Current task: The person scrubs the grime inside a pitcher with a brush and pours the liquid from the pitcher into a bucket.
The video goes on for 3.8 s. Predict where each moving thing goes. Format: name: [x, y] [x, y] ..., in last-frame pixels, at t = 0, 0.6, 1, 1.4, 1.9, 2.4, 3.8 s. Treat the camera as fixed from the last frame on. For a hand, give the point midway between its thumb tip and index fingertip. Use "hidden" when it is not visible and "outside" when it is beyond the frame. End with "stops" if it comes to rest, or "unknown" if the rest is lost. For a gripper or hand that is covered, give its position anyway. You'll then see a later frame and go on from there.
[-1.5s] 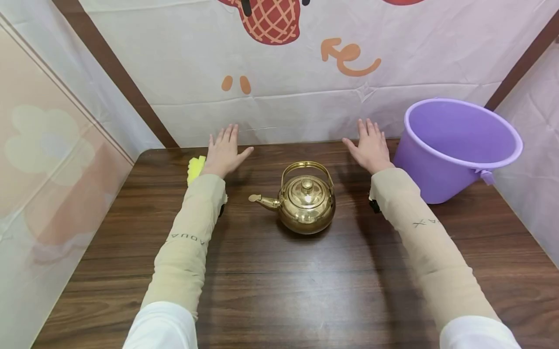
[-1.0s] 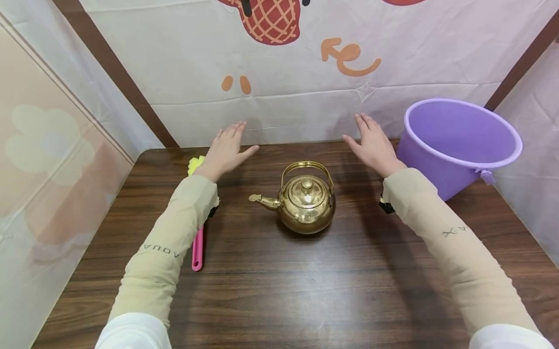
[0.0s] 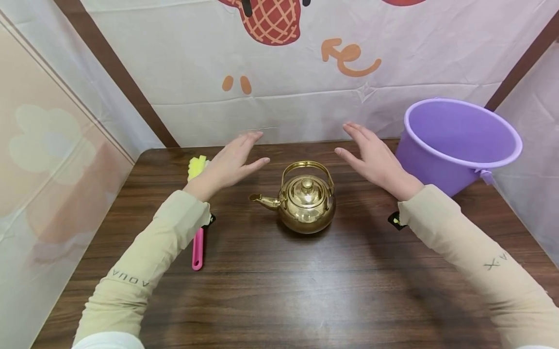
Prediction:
left hand: [254, 146] [264, 159] [269, 170] [273, 179] [277, 186] [280, 189] [283, 197]

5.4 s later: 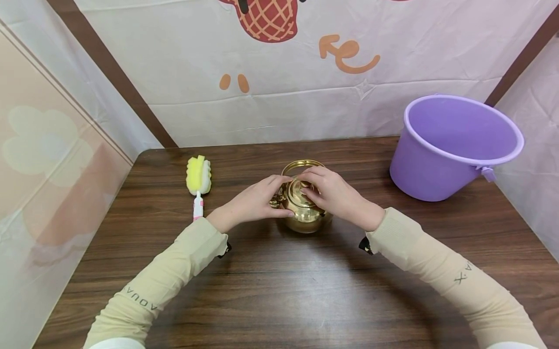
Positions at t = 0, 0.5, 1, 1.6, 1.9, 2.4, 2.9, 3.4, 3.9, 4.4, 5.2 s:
gold teapot lid: [304, 191] [303, 190] [303, 186] [305, 177] [309, 171] [318, 163] [328, 156] [340, 153] [349, 155] [354, 157] [358, 161]
right hand: [288, 184] [288, 183] [289, 180] [293, 168] [296, 163] [304, 156] [317, 148] [328, 145] [338, 147] [343, 150] [348, 155]

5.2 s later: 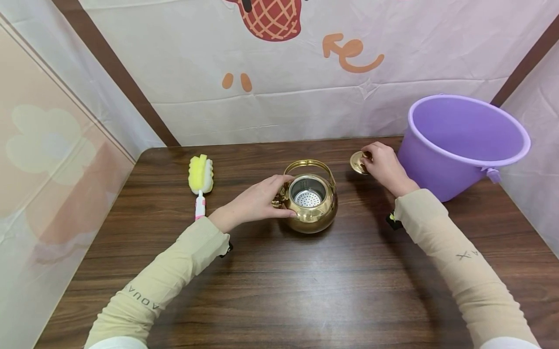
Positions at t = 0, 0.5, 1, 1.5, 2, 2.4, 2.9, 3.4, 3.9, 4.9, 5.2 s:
gold teapot lid: [362, 162] [362, 166] [361, 169] [362, 172] stops
right hand: [351, 155] [353, 158] [354, 160] [354, 165] [352, 156] [341, 152] [325, 154] [310, 165] [303, 176] [296, 196] [294, 201]

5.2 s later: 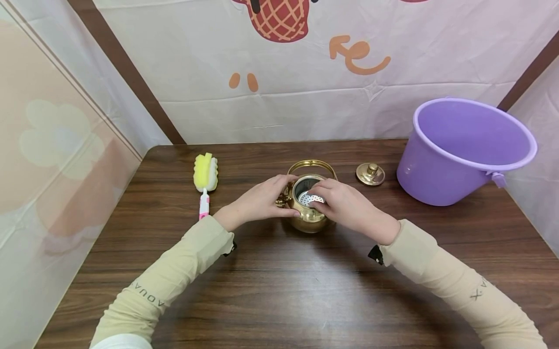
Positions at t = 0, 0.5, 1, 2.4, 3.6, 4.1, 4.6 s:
steel tea strainer cup: [307, 193] [307, 193] [308, 192] [307, 191] [311, 182] [319, 164] [328, 151]
right hand: [298, 200] [298, 205] [298, 208] [297, 206] [304, 195] [310, 178] [320, 164]

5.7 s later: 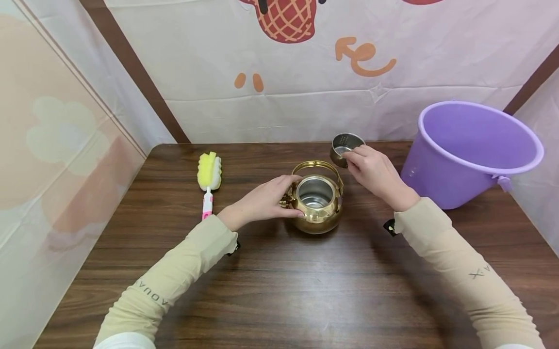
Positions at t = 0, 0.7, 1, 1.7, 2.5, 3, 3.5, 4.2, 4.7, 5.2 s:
steel tea strainer cup: [346, 149] [342, 161] [342, 164] [343, 169] stops
left hand: [291, 197] [292, 197] [292, 197] [291, 197] [292, 197] [292, 197] [292, 197] [291, 196] [290, 192] [280, 179]
right hand: [335, 158] [332, 172] [331, 174] [332, 182] [329, 177] [339, 168] [337, 169] [329, 173] [329, 176] [327, 180]

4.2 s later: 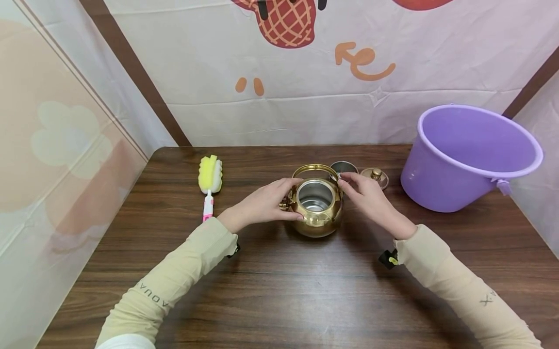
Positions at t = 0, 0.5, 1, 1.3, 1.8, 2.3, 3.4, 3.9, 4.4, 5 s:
left hand: [291, 199] [290, 194] [280, 182] [262, 172] [235, 174] [217, 183] [199, 212] [199, 218] [199, 221] [188, 217]

